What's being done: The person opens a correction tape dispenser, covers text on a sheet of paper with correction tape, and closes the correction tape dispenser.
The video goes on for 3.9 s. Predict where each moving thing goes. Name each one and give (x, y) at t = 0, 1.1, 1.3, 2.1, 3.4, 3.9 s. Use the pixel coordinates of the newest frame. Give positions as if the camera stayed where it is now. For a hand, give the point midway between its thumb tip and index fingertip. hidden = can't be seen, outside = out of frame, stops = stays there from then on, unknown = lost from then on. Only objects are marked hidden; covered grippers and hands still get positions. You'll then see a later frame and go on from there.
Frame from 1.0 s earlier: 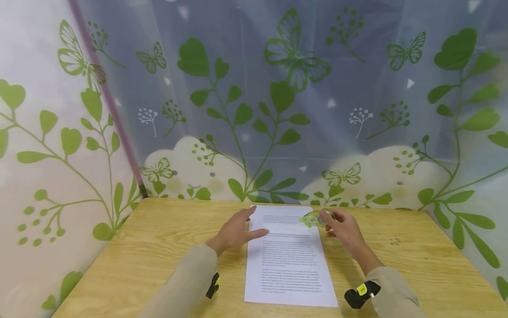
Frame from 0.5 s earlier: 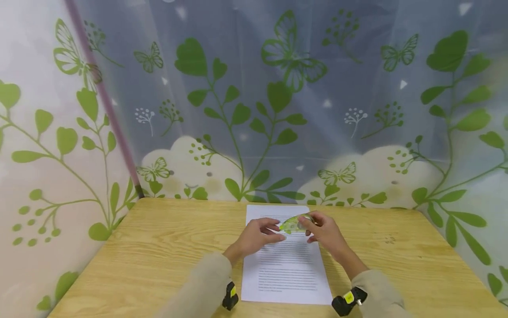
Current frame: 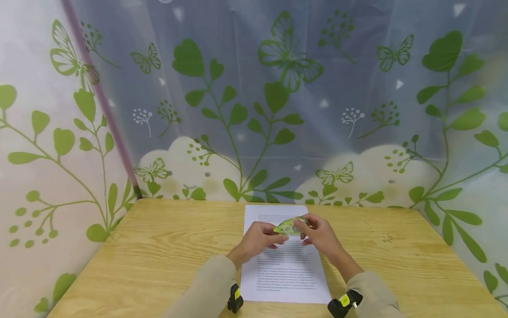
green correction tape dispenser: (289, 227) (290, 230) (289, 230) (290, 228) (348, 235) hidden
left hand: (284, 233) (274, 233) (274, 234) (274, 227) (239, 219) unknown
right hand: (293, 219) (288, 224) (288, 227) (290, 225) (344, 234) unknown

